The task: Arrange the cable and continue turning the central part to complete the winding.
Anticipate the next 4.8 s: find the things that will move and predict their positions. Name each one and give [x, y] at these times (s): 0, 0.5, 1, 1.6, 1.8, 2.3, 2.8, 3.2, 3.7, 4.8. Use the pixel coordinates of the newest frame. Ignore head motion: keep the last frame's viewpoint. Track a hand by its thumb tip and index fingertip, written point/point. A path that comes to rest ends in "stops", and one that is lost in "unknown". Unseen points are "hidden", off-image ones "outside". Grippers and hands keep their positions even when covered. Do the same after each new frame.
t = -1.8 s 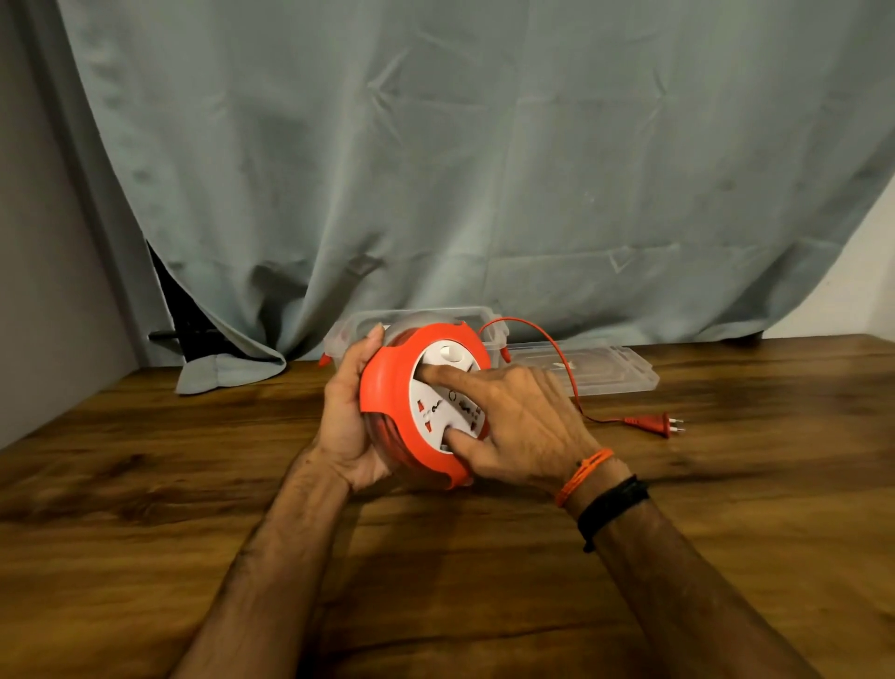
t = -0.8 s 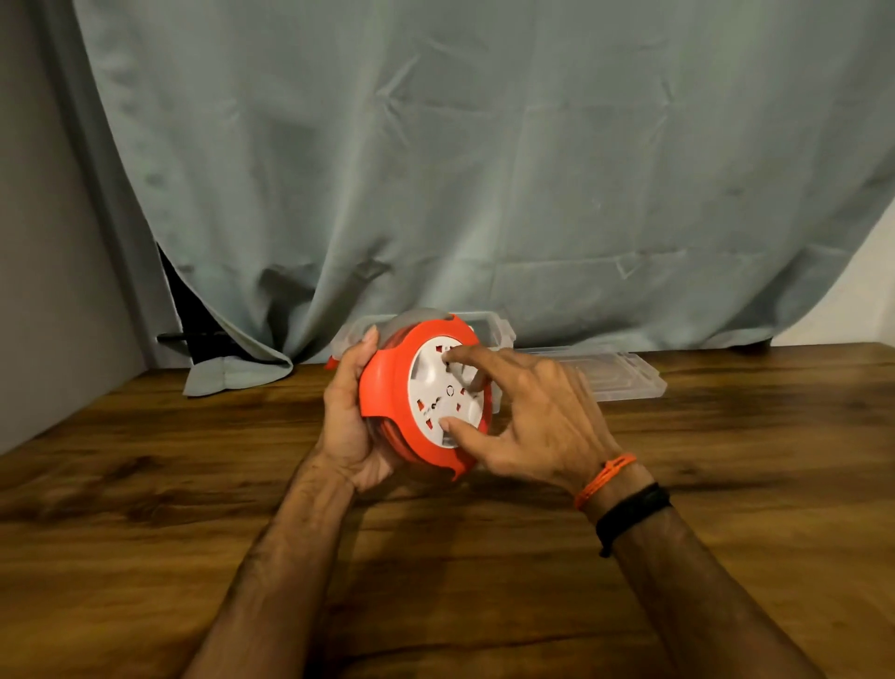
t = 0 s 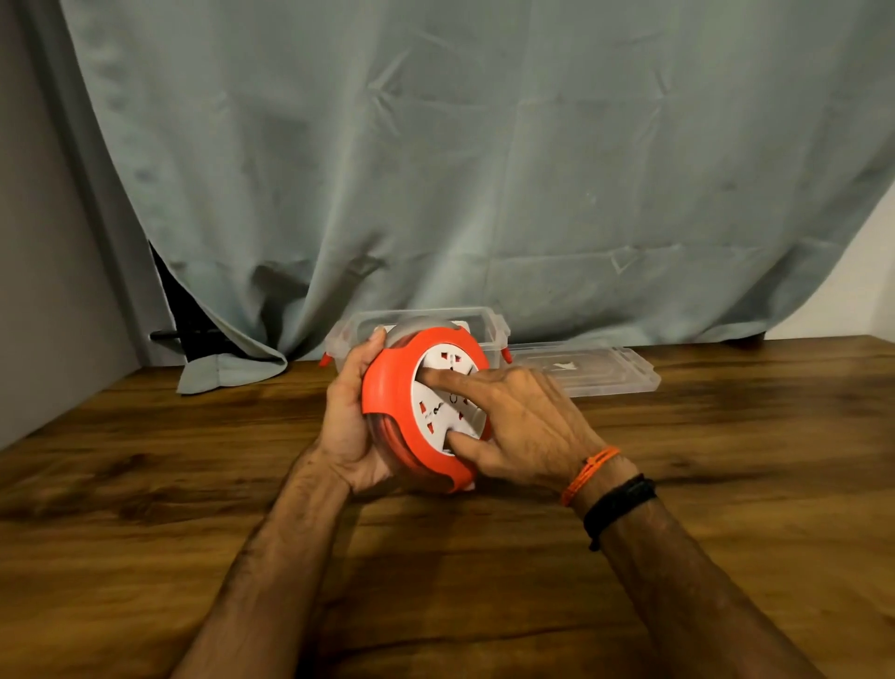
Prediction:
red and white socket reel: [429, 406] [436, 393] [414, 394] [423, 406] [426, 407] [432, 403] [428, 402] [432, 406] [430, 410] [345, 471]
left hand: [381, 331]/[454, 351] [394, 335]/[453, 342] [363, 328]/[437, 336] [378, 333]/[450, 350] [384, 332]/[453, 350] [394, 336]/[446, 344] [396, 336]/[450, 346] [394, 336]/[465, 352] [382, 340]/[454, 355] [295, 434]/[288, 413]
right hand: [444, 430]/[414, 359] [431, 359]/[466, 371] [425, 402]/[446, 349] [436, 433]/[410, 356] [439, 427]/[414, 357] [433, 431]/[429, 352] [428, 430]/[427, 348] [436, 411]/[441, 349] [494, 343]/[513, 321] [381, 412]/[392, 418]

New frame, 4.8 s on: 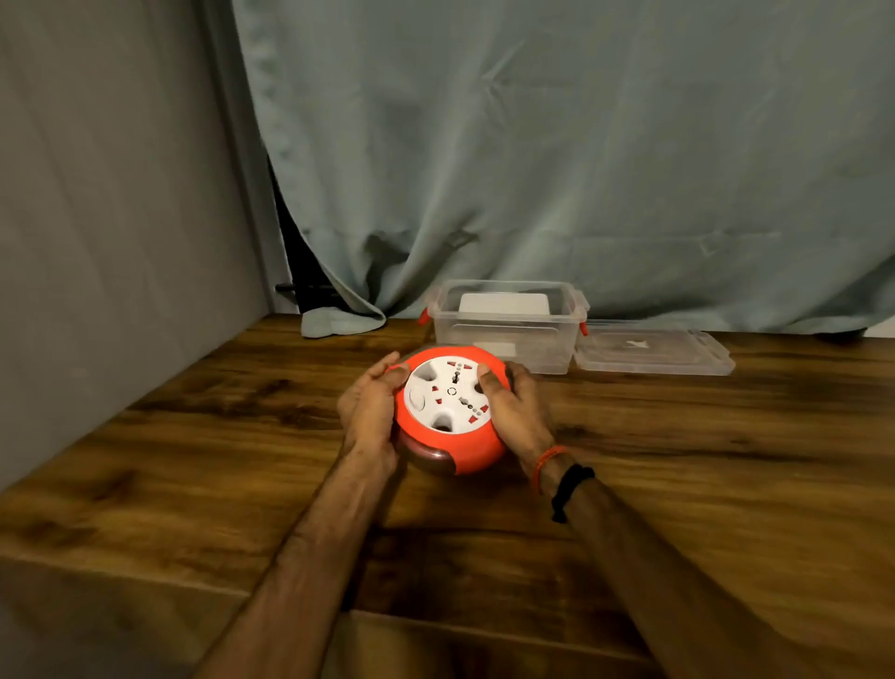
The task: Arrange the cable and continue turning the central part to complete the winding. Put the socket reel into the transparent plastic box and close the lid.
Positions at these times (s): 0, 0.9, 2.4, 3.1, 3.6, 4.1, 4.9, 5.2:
red and white socket reel: [452, 406] [361, 437] [355, 435] [355, 435] [355, 435] [355, 435] [356, 429] [326, 389]
transparent plastic box with red latches: [505, 326] [505, 326] [507, 318] [563, 412] [571, 433] [586, 437] stops
left hand: [413, 375]/[406, 359] [318, 398]/[307, 414] [462, 291]/[429, 289] [506, 381]/[451, 370] [503, 386]/[448, 386] [330, 360]/[301, 375] [322, 419]/[285, 405] [290, 381]/[276, 362]
right hand: [478, 365]/[483, 372] [391, 399]/[410, 386] [574, 293]/[575, 288] [670, 389]/[677, 378] [677, 391]/[709, 377] [412, 350]/[437, 332] [383, 414]/[409, 396] [357, 373]/[372, 363]

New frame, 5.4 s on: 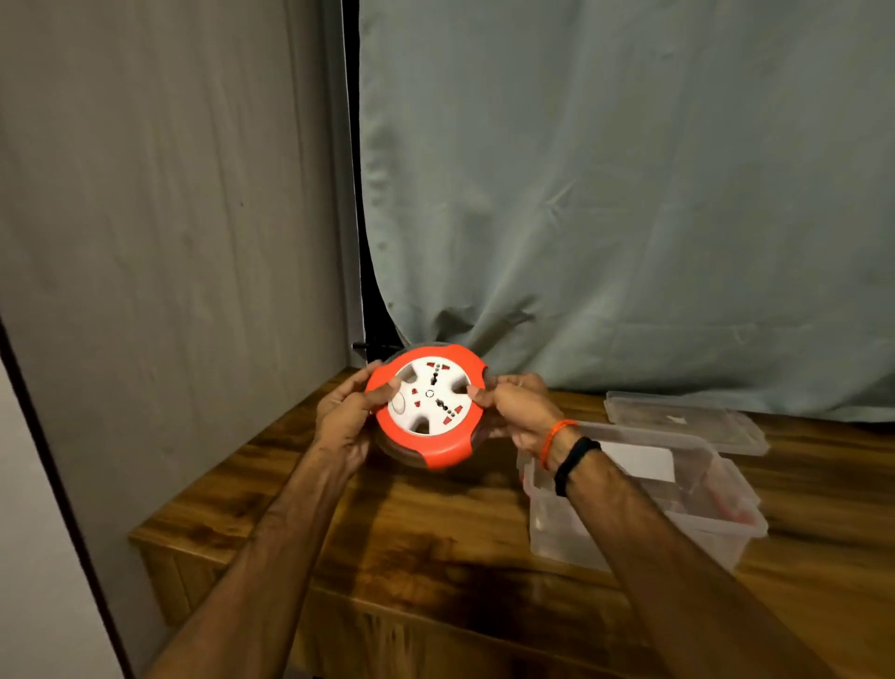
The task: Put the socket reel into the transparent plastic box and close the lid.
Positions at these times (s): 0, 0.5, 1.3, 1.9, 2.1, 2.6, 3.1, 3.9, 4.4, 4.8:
red and white socket reel: [429, 403] [565, 406] [592, 467] [600, 492] stops
transparent plastic lid: [685, 423] [685, 423] [685, 423] [685, 423] [685, 423] [685, 423] [680, 423] [645, 363] [616, 358] [621, 410]
left hand: [402, 391]/[387, 369] [545, 381]/[534, 345] [536, 418]/[532, 407] [530, 433]/[532, 417] [537, 421]/[532, 407] [613, 380]/[612, 381] [635, 405]/[619, 408] [564, 356]/[555, 343] [520, 365]/[512, 351] [507, 394]/[517, 386]
right hand: [465, 393]/[471, 393] [628, 365]/[660, 345] [614, 450]/[615, 438] [614, 469]/[628, 461] [632, 431]/[653, 429] [739, 404]/[752, 402] [739, 420]/[762, 422] [735, 378]/[734, 370] [718, 376]/[723, 367] [745, 413]/[727, 414]

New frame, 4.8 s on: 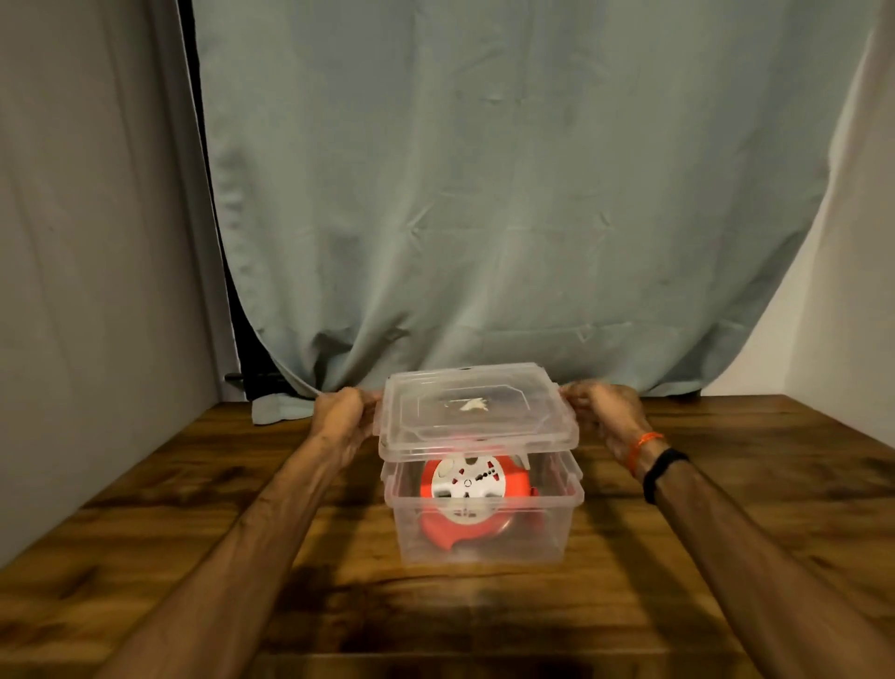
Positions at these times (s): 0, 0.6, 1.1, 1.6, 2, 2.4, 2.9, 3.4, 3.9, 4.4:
transparent plastic box with red latches: [481, 501] [481, 501] [481, 501] [481, 501] [481, 501] [481, 501] [481, 501] [481, 497] [473, 441] [467, 414]
transparent plastic lid: [475, 410] [482, 454] [481, 457] [481, 460] [480, 459] [482, 459] [479, 459] [479, 456] [473, 400] [465, 370]
left hand: [373, 409]/[382, 399] [401, 456]/[397, 444] [400, 453]/[398, 431] [403, 454]/[405, 433] [417, 461]/[373, 452] [408, 451]/[380, 446] [404, 443]/[390, 442] [472, 491]/[463, 450] [463, 427]/[457, 401] [455, 396]/[453, 374]
right hand: [571, 399]/[560, 402] [567, 448]/[565, 448] [548, 437]/[546, 437] [538, 442]/[546, 443] [535, 457]/[549, 457] [550, 445]/[562, 456] [543, 437]/[565, 441] [491, 497]/[489, 448] [479, 430]/[479, 398] [472, 397]/[473, 372]

